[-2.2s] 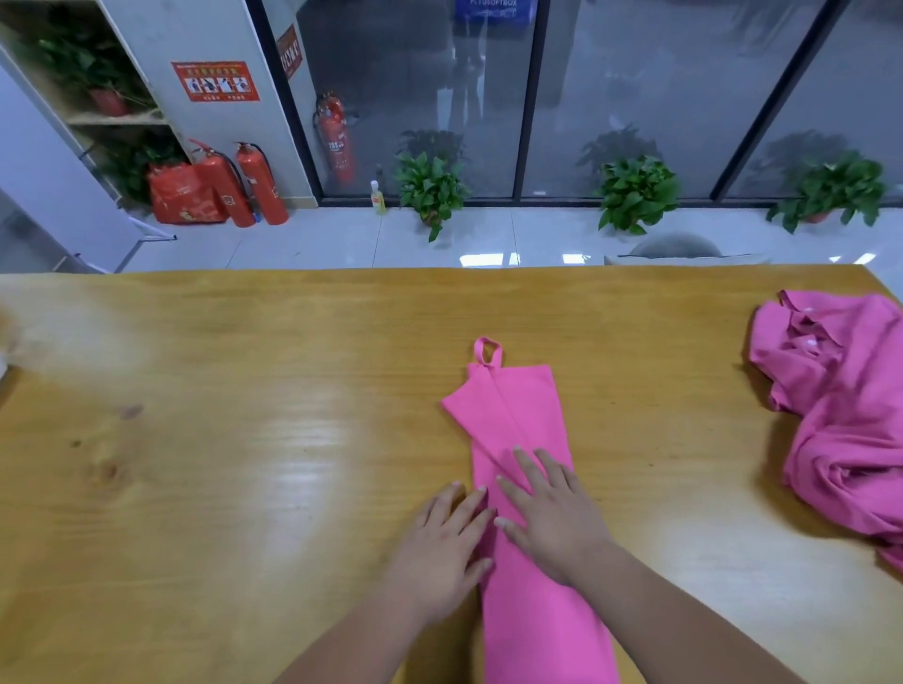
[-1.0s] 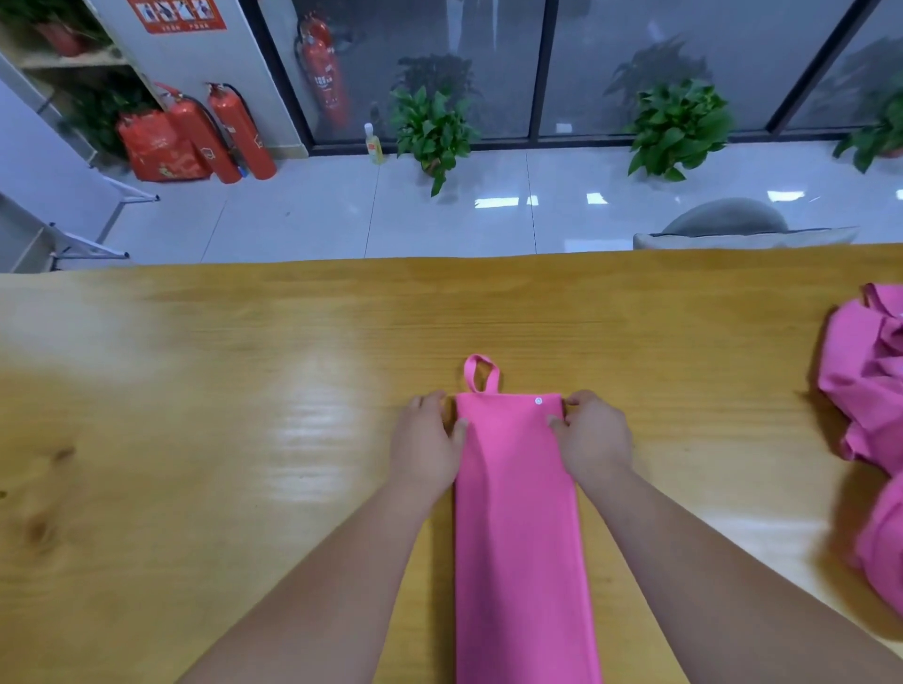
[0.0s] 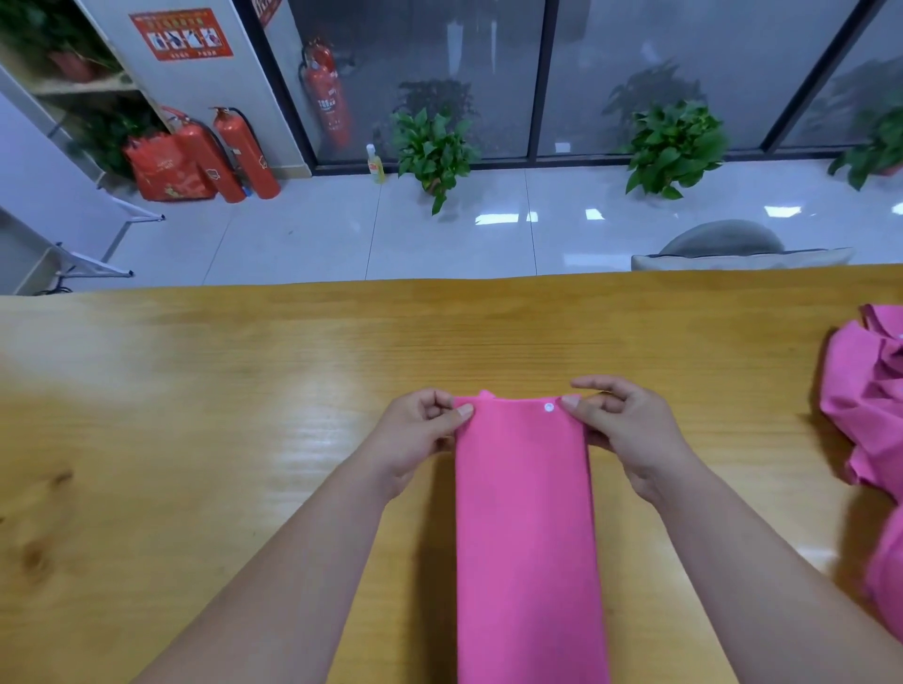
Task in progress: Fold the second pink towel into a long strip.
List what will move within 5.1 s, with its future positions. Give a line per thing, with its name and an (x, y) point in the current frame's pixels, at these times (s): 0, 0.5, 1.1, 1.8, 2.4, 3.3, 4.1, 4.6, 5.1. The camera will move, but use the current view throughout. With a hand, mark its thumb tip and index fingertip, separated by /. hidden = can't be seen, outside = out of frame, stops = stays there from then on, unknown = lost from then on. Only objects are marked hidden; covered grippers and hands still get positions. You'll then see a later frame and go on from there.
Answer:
pink towel with hanging loop: (526, 536) (546, 541) (552, 539) (522, 537) (508, 547) (515, 535) (520, 499) (523, 481) (523, 487)
left hand: (468, 418)/(461, 417) (466, 426)/(461, 423) (519, 414)/(514, 419) (461, 411)/(453, 413) (440, 530)/(428, 476) stops
right hand: (563, 408)/(570, 395) (557, 404)/(557, 393) (583, 400)/(589, 390) (560, 405)/(571, 401) (461, 483)/(479, 429) (468, 463)/(490, 412) (477, 572)/(506, 503) (477, 539)/(504, 475) (478, 541)/(505, 477)

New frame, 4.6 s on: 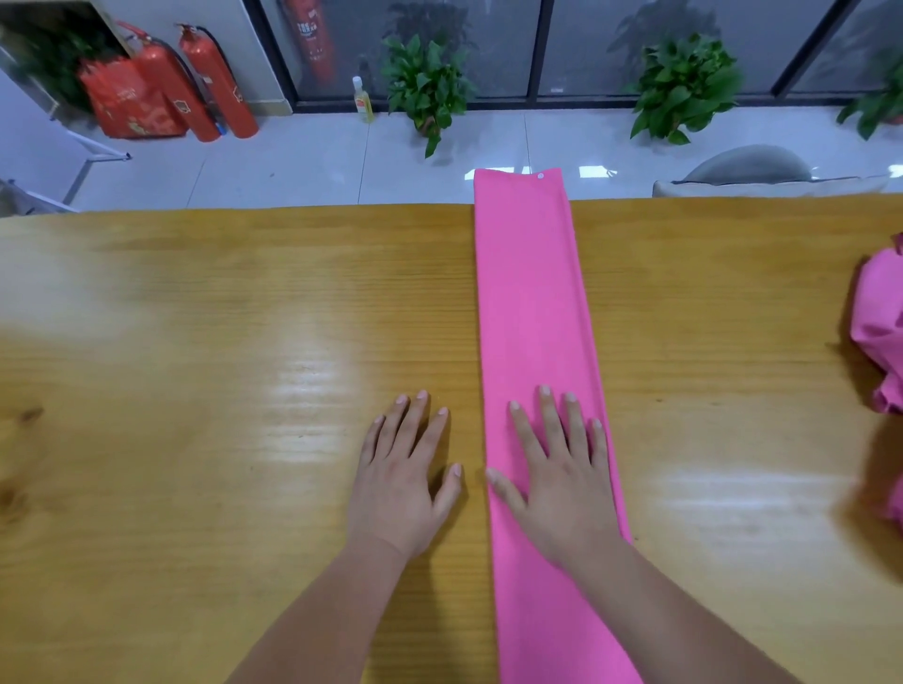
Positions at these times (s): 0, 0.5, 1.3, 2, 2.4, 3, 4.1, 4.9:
pink towel with hanging loop: (545, 409) (544, 415) (550, 441) (560, 459) (570, 469) (571, 454) (561, 442) (566, 439)
left hand: (452, 460)/(437, 408) (452, 461)/(438, 409) (536, 605)/(528, 532) outside/(505, 634) outside/(520, 657) (516, 644)/(511, 634) (520, 657)/(515, 620) (516, 606)/(517, 595)
right hand: (495, 469)/(524, 404) (496, 471)/(525, 406) (562, 602)/(564, 534) outside/(628, 636) (642, 666)/(642, 655) (636, 658)/(636, 622) (641, 635)/(631, 602) (641, 603)/(633, 580)

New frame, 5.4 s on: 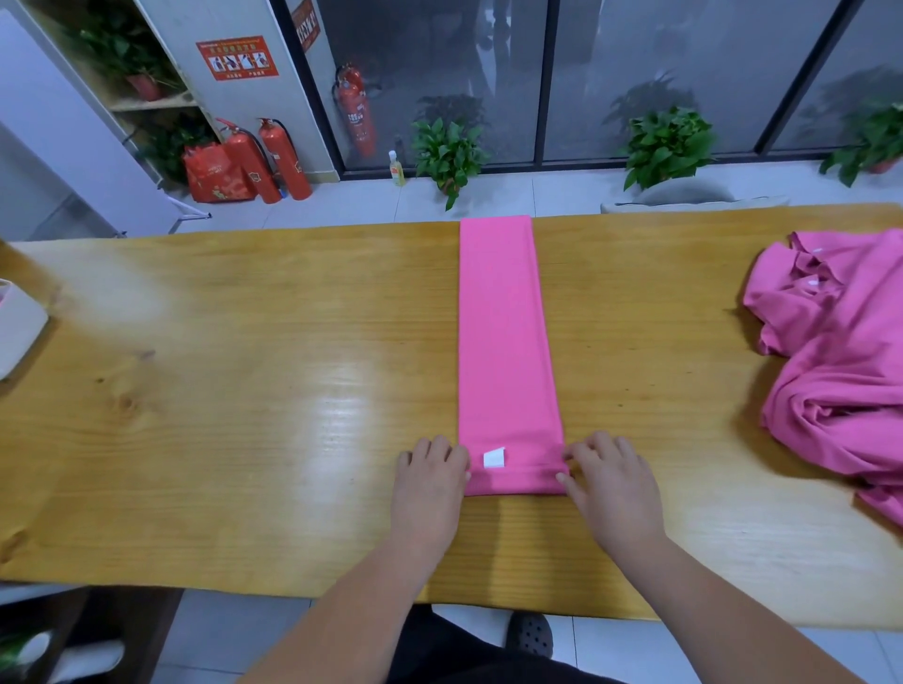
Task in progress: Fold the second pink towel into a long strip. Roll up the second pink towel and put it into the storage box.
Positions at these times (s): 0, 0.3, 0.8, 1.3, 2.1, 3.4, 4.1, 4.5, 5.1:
left hand: (460, 479)/(461, 473) (461, 503)/(473, 483) (463, 488)/(471, 461) (470, 476)/(452, 468) (475, 494)/(475, 465) (479, 495)/(474, 461) (468, 470)/(455, 448) (469, 464)/(459, 453) (470, 478)/(473, 445)
right hand: (565, 476)/(572, 465) (574, 503)/(558, 474) (564, 486)/(560, 466) (562, 473)/(579, 457) (565, 483)/(561, 459) (567, 485)/(566, 452) (569, 469)/(569, 441) (570, 468)/(580, 446) (576, 484)/(565, 449)

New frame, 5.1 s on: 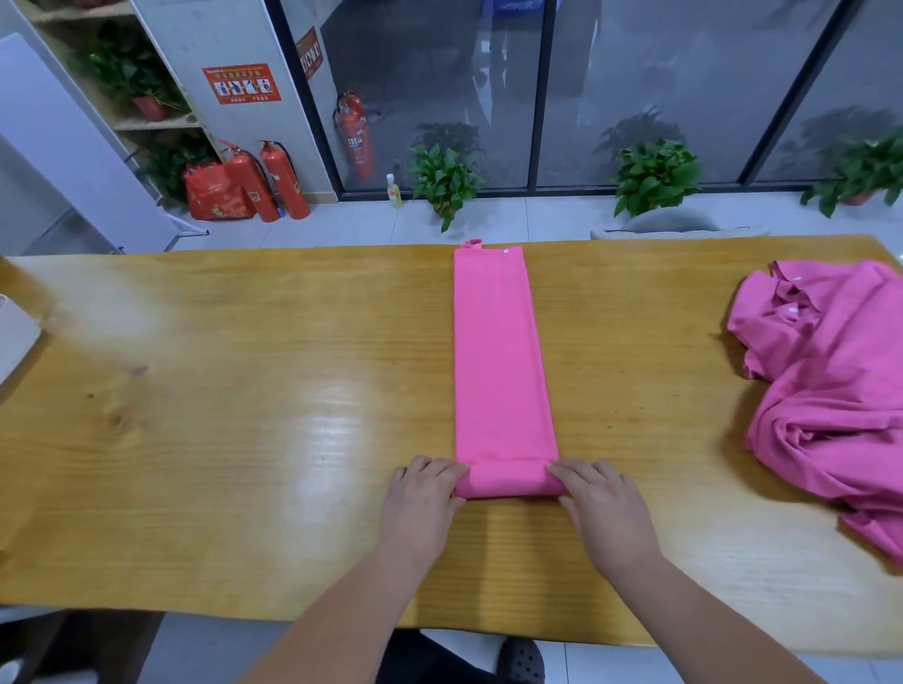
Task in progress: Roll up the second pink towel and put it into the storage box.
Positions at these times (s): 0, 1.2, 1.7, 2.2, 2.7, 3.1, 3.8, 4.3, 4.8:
pink towel with hanging loop: (499, 378) (502, 382) (505, 388) (509, 399) (508, 393) (509, 399) (507, 408) (507, 403) (513, 435)
left hand: (460, 499)/(464, 466) (473, 501)/(463, 466) (461, 480)/(459, 451) (462, 471)/(463, 464) (464, 489)/(466, 448) (462, 478)/(453, 441) (468, 473)/(469, 466) (466, 476)/(467, 435) (464, 484)/(453, 458)
right hand: (566, 506)/(555, 470) (562, 496)/(558, 457) (562, 478)/(561, 447) (560, 479)/(563, 467) (562, 496)/(558, 454) (563, 476)/(563, 448) (566, 477)/(558, 457) (558, 473)/(556, 429) (561, 484)/(564, 462)

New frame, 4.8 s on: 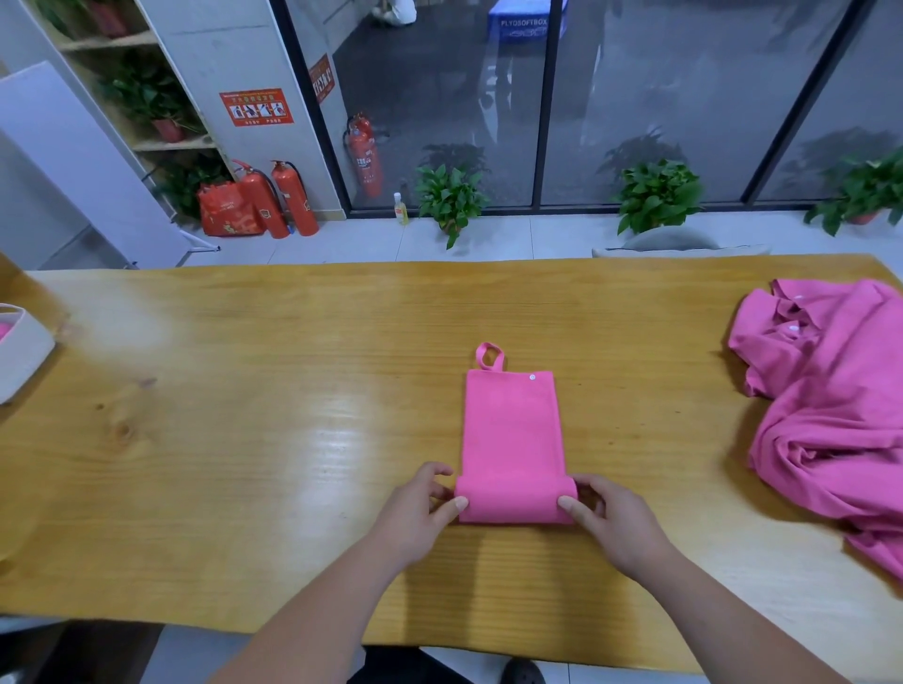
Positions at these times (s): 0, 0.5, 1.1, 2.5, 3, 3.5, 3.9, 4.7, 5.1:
pink towel with hanging loop: (514, 450) (512, 437) (515, 459) (514, 495) (501, 482) (489, 497) (473, 510) stops
left hand: (464, 499)/(453, 472) (478, 503)/(470, 465) (469, 470)/(470, 451) (481, 497)/(473, 465) (479, 463)/(437, 451) (493, 475)/(463, 462) (486, 508)/(464, 456) (486, 507)/(463, 457) (492, 523)/(463, 467)
right hand: (561, 500)/(565, 478) (555, 494)/(557, 465) (551, 484)/(551, 464) (539, 492)/(539, 470) (537, 489)/(528, 465) (499, 517)/(500, 481) (531, 513)/(536, 496) (522, 517)/(536, 510) (565, 485)/(554, 473)

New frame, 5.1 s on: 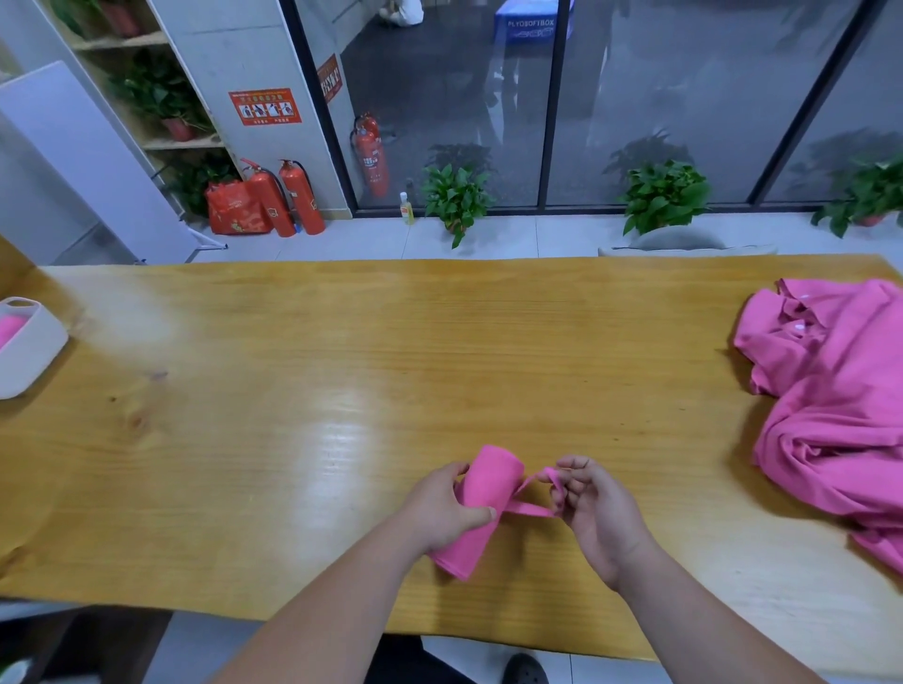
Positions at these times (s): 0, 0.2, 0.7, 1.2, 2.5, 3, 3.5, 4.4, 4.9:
pink towel with hanging loop: (481, 508) (496, 510) (507, 487) (516, 500) (233, 507) outside outside outside outside
left hand: (498, 515)/(469, 461) (503, 537)/(494, 464) (506, 528)/(503, 469) (535, 527)/(523, 465) (243, 525)/(202, 466) outside/(15, 531) outside outside outside
right hand: (570, 478)/(560, 467) (582, 471)/(567, 465) (541, 495)/(526, 494) (557, 477)/(549, 479) (291, 508)/(271, 464) (31, 581)/(17, 510) outside outside outside

